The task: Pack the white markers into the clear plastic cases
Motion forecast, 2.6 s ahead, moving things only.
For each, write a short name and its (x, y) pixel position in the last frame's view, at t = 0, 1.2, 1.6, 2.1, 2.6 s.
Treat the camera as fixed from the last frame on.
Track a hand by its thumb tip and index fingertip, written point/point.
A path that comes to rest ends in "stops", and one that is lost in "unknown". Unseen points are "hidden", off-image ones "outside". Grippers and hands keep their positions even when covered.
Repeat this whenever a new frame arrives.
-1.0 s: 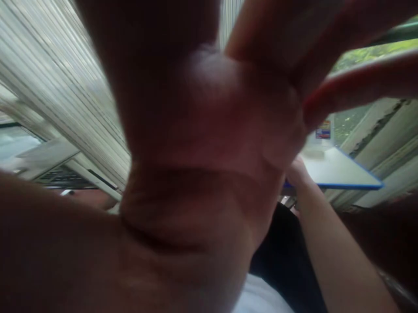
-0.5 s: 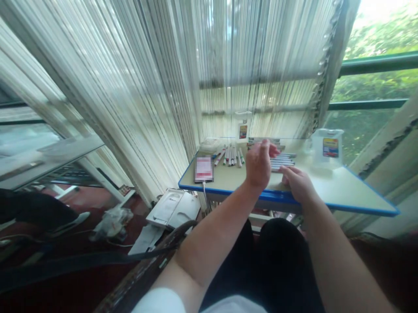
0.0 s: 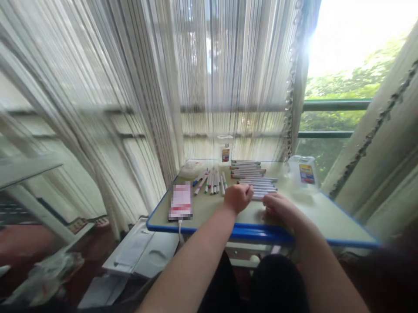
left hand: (252, 186)/(249, 195) (244, 183)/(244, 192) (248, 186)/(247, 195) (263, 162)/(266, 163) (303, 172)/(297, 170)
right hand: (263, 199)/(266, 205) (264, 196)/(262, 203) (264, 198)/(263, 203) (327, 167)/(323, 167) (313, 172)/(314, 172)

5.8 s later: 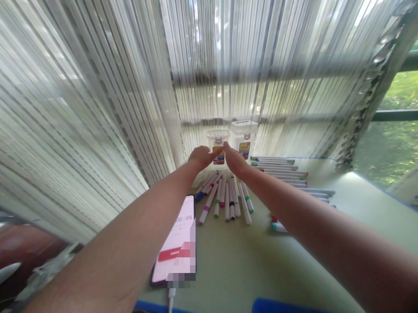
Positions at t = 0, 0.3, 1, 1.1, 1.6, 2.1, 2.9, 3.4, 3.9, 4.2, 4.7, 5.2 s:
open hinged clear plastic case: hidden hidden (182, 158) (178, 156) (278, 177) outside outside outside outside outside stops
left hand: (223, 149)/(210, 159) (216, 157)/(198, 155) (193, 161)/(178, 161) (185, 153)/(172, 158) (224, 116)/(235, 141) (267, 139)/(299, 168) (268, 215)/(270, 212) (255, 222)/(256, 224) (248, 208)/(248, 210) (244, 204)/(245, 200) (248, 207)/(244, 201) (248, 206)/(235, 202)
right hand: (220, 146)/(218, 148) (220, 154)/(223, 148) (287, 194)/(266, 188) (304, 200)/(275, 193) (369, 203)/(334, 190) outside (414, 273)/(370, 223) (391, 272)/(360, 239) (395, 268)/(378, 258) (410, 269)/(391, 261) outside/(389, 245) outside/(384, 242)

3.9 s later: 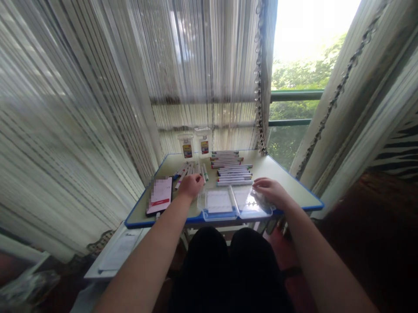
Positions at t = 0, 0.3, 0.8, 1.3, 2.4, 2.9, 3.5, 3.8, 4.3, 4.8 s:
white marker with black band: hidden hidden hidden hidden (192, 171) (214, 191) (213, 194) (209, 199) stops
left hand: (201, 179)/(203, 182) (199, 178)/(201, 177) (202, 180)/(202, 179) (203, 180)/(197, 181) (186, 170)/(188, 168) (203, 182)/(206, 179) (204, 183)/(208, 179) (202, 183)/(207, 179) (205, 184)/(211, 181) (209, 187)/(217, 180)
right hand: (254, 189)/(252, 188) (257, 187)/(254, 186) (258, 185)/(254, 181) (258, 183)/(254, 181) (256, 188)/(253, 183) (254, 187)/(252, 181) (258, 183)/(255, 182) (269, 178)/(264, 178) (202, 222)/(200, 214) (216, 203)/(211, 199)

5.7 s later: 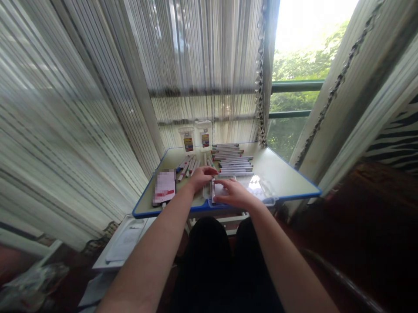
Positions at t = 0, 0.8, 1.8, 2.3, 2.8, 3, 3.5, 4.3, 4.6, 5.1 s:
open hinged clear plastic case: (240, 190) (240, 190) (240, 190) (240, 190) (240, 190) (240, 190) (239, 191) (226, 165) (230, 167) (232, 165)
white marker with black band: (213, 191) (213, 194) (235, 177) stops
white marker with pale yellow band: hidden hidden hidden hidden hidden hidden hidden (208, 153) (213, 152) (217, 154)
left hand: (214, 179)/(217, 173) (209, 177)/(214, 172) (206, 162)/(209, 163) (211, 165)/(207, 168) (215, 168)/(208, 170) (214, 168)/(207, 169) (213, 163)/(207, 166) (208, 152)/(208, 154) (216, 150)/(212, 148) (223, 155)/(216, 154)
right hand: (215, 199)/(213, 182) (214, 208)/(210, 191) (221, 189)/(214, 191) (220, 192)/(214, 191) (225, 181)/(219, 182) (241, 186)/(238, 186) (251, 198)/(251, 208) (241, 162)/(241, 164) (240, 156)/(238, 157) (230, 165)/(228, 160)

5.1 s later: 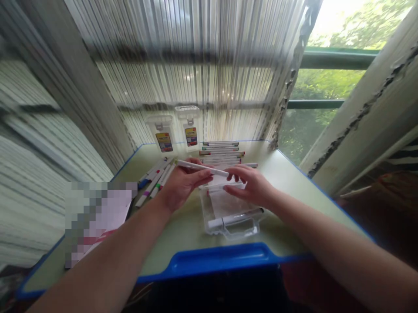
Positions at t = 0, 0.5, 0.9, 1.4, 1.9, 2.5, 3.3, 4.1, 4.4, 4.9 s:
white marker with pale yellow band: (202, 168) (221, 162) (223, 169) (195, 170) (231, 184) (226, 208) (227, 211) (229, 214) stops
left hand: (212, 171)/(202, 167) (201, 162)/(202, 161) (226, 185)/(227, 183) (210, 172)/(212, 166) (214, 182)/(213, 176) (209, 211)/(206, 209) (211, 213)/(205, 215) (215, 220)/(210, 214) (215, 218)/(209, 216) (213, 223)/(211, 213)
right hand: (225, 187)/(222, 177) (238, 168)/(235, 166) (232, 153)/(228, 149) (219, 186)/(224, 182) (251, 188)/(248, 184) (246, 207)/(242, 205) (245, 210)/(243, 209) (246, 213)/(242, 209) (244, 215)/(242, 210) (249, 206)/(245, 205)

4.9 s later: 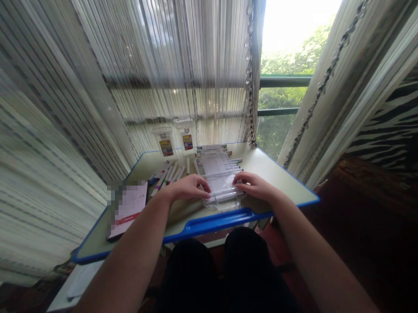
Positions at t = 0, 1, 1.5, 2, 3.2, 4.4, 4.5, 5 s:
white marker with green band: (188, 165) hidden hidden (189, 163) (222, 163) (227, 174) (227, 175) (228, 178)
left hand: (212, 197)/(210, 195) (190, 166)/(191, 165) (194, 168)/(192, 169) (198, 173)/(197, 174) (206, 166)/(207, 163) (214, 180)/(213, 175) (214, 180)/(213, 176) (216, 185)/(213, 180)
right hand: (236, 185)/(234, 185) (237, 180)/(235, 181) (236, 181)/(233, 182) (238, 178)/(236, 180) (239, 174)/(236, 170) (244, 172)/(240, 170) (244, 171)/(240, 170) (242, 174)/(239, 173)

